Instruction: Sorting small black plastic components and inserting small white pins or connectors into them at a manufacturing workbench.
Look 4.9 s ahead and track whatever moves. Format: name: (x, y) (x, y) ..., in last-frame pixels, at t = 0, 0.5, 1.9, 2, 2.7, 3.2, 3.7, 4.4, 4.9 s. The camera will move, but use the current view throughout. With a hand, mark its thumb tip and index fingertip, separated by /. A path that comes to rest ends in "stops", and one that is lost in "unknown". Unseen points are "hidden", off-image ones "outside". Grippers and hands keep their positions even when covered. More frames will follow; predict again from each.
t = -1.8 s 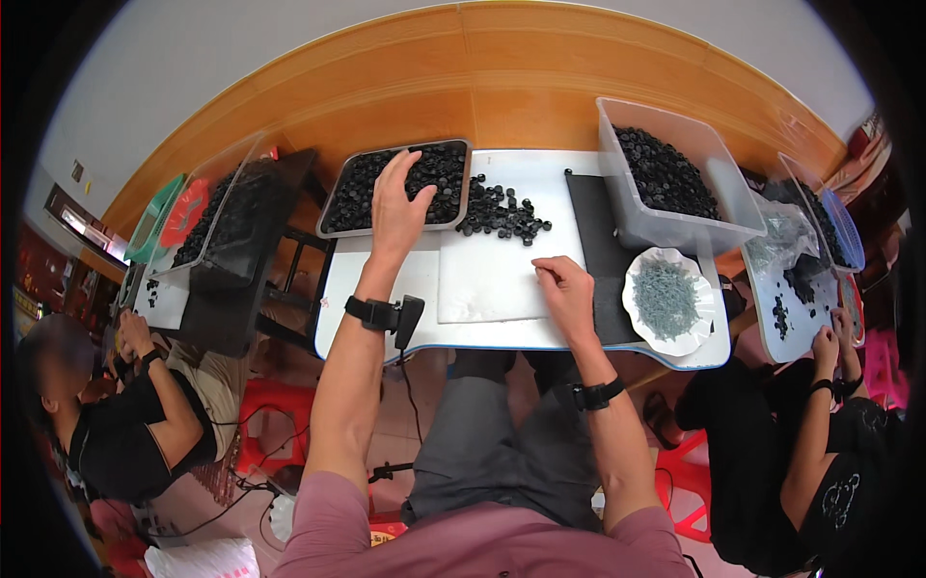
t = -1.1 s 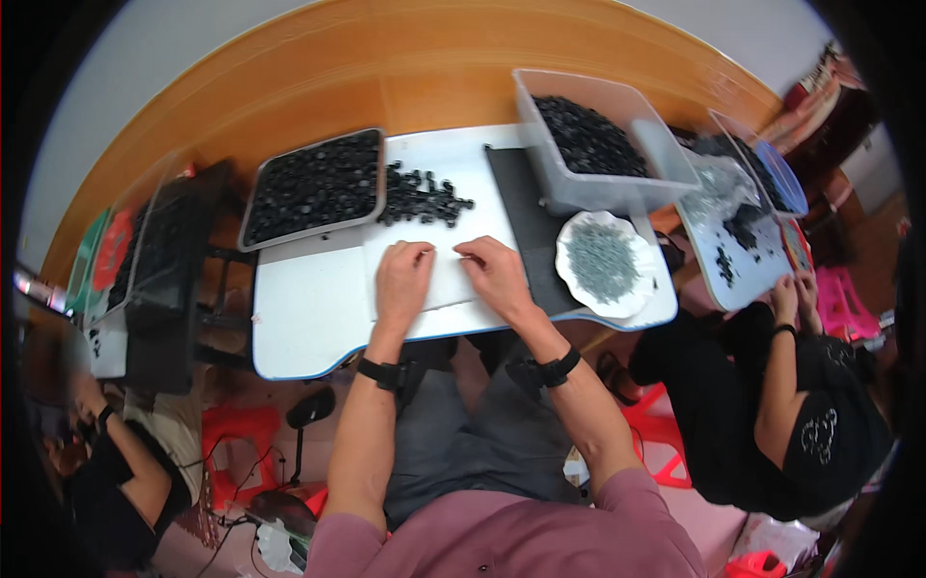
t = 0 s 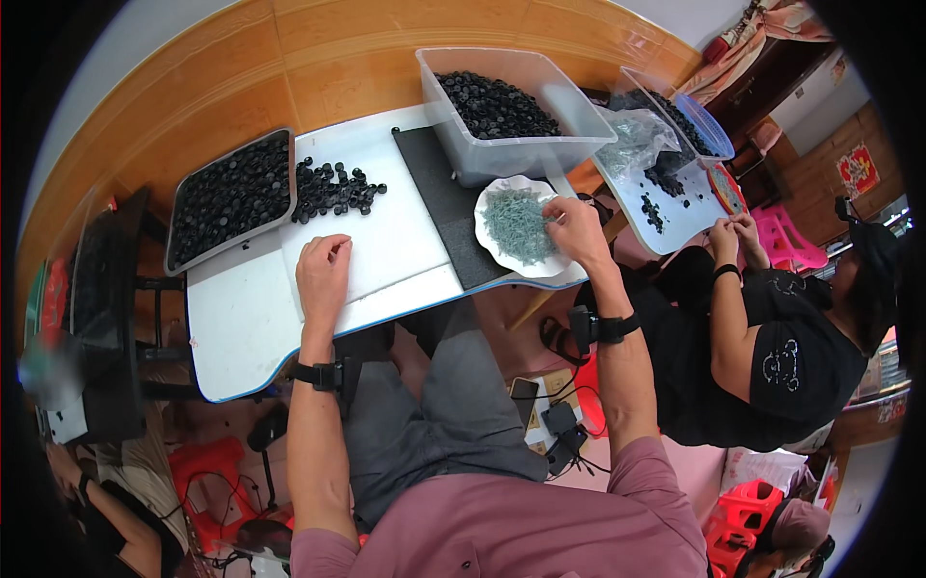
bunch of small grey pins: (547, 218) (556, 207) (359, 233) (360, 231) (350, 241) (354, 235) stops
left hand: (347, 245)/(345, 242) (348, 245)/(347, 242) (346, 242)/(346, 231) (345, 241)/(349, 232) (330, 253)/(339, 240) (348, 254)/(346, 249) (328, 245)/(330, 242) (341, 234)/(338, 231) (360, 234)/(358, 229)
right hand: (552, 226)/(547, 213) (565, 214)/(561, 203) (379, 235)/(377, 226) (382, 226)/(382, 220) (368, 244)/(368, 236) (377, 230)/(376, 225) (390, 225)/(387, 221) (386, 215)/(380, 211) (375, 235)/(370, 223)

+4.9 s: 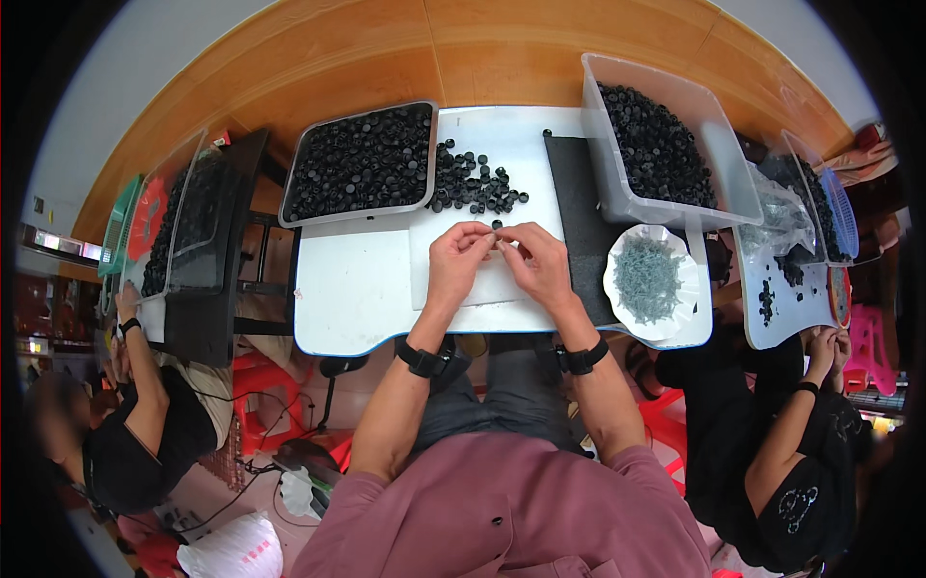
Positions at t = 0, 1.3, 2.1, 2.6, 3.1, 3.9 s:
small black plastic wheel: hidden (496, 202) (478, 252) (484, 253) (482, 252) (482, 243)
left hand: (491, 235)/(490, 228) (495, 210)/(491, 200) (479, 259)/(475, 248) (480, 260)/(478, 248) (482, 259)/(478, 248) (482, 248)/(479, 233)
right hand: (507, 243)/(504, 231) (520, 222)/(523, 220) (494, 249)/(495, 245) (493, 252)/(494, 248) (492, 249)/(490, 246) (488, 258)/(492, 246)

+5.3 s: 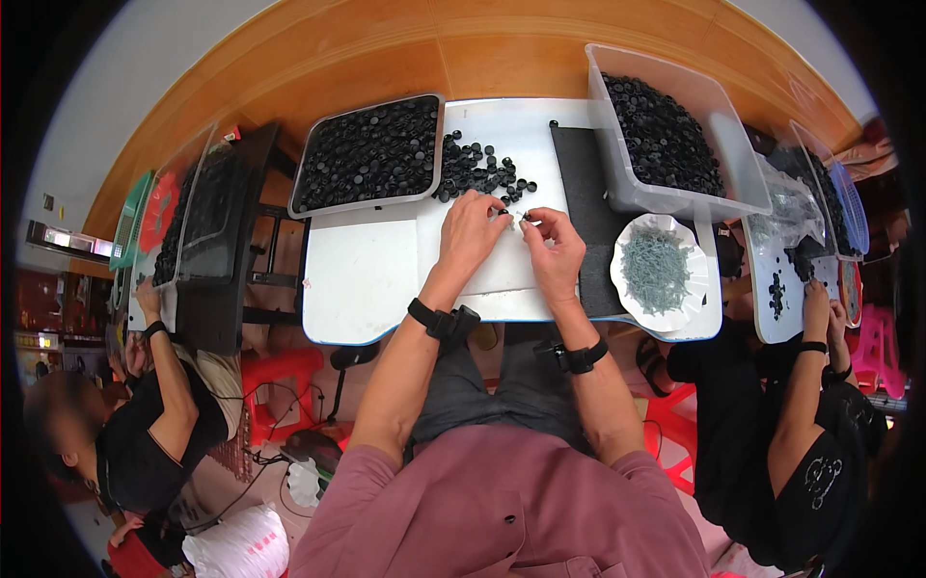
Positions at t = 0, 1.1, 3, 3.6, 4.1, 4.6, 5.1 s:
small black plastic wheel: (527, 218) (504, 235) (496, 238) (491, 237) (501, 236) hidden hidden
small black plastic wheel: (502, 211) (491, 235) (492, 239) (487, 238) (497, 237) hidden hidden
left hand: (508, 220)/(499, 205) (494, 244)/(491, 226) (497, 245)/(492, 232) (492, 245)/(491, 230) (495, 244)/(494, 233) (476, 218)/(476, 209) (469, 212)/(469, 198)
right hand: (525, 224)/(532, 213) (508, 238)/(507, 229) (511, 242)/(502, 235) (501, 244)/(495, 235) (513, 240)/(508, 225) (521, 232)/(518, 218) (533, 220)/(535, 214)

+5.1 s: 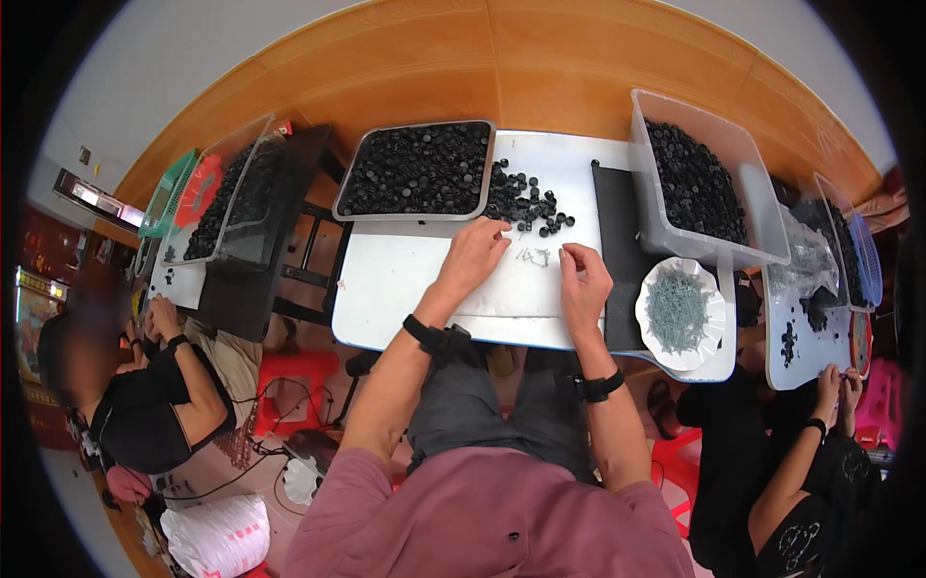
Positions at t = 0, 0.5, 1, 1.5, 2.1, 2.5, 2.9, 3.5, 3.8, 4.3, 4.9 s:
small black plastic wheel: hidden (523, 224) (495, 233) (506, 250) (505, 251) (513, 253) (515, 258) stops
small black plastic wheel: hidden hidden hidden hidden (544, 235) (531, 256) hidden hidden hidden hidden hidden
left hand: (507, 238)/(508, 225) (521, 231)/(519, 225) (507, 234)/(505, 229) (510, 253)/(511, 242) (509, 254)/(511, 246) (511, 258)/(514, 247) (512, 263)/(515, 253) (514, 268)/(520, 256) stops
right hand: (566, 253)/(568, 247) (559, 254)/(561, 249) (553, 256)/(554, 252) (537, 233)/(529, 227) (548, 240)/(545, 237) (535, 259)/(529, 253) (532, 262)/(526, 256) stops

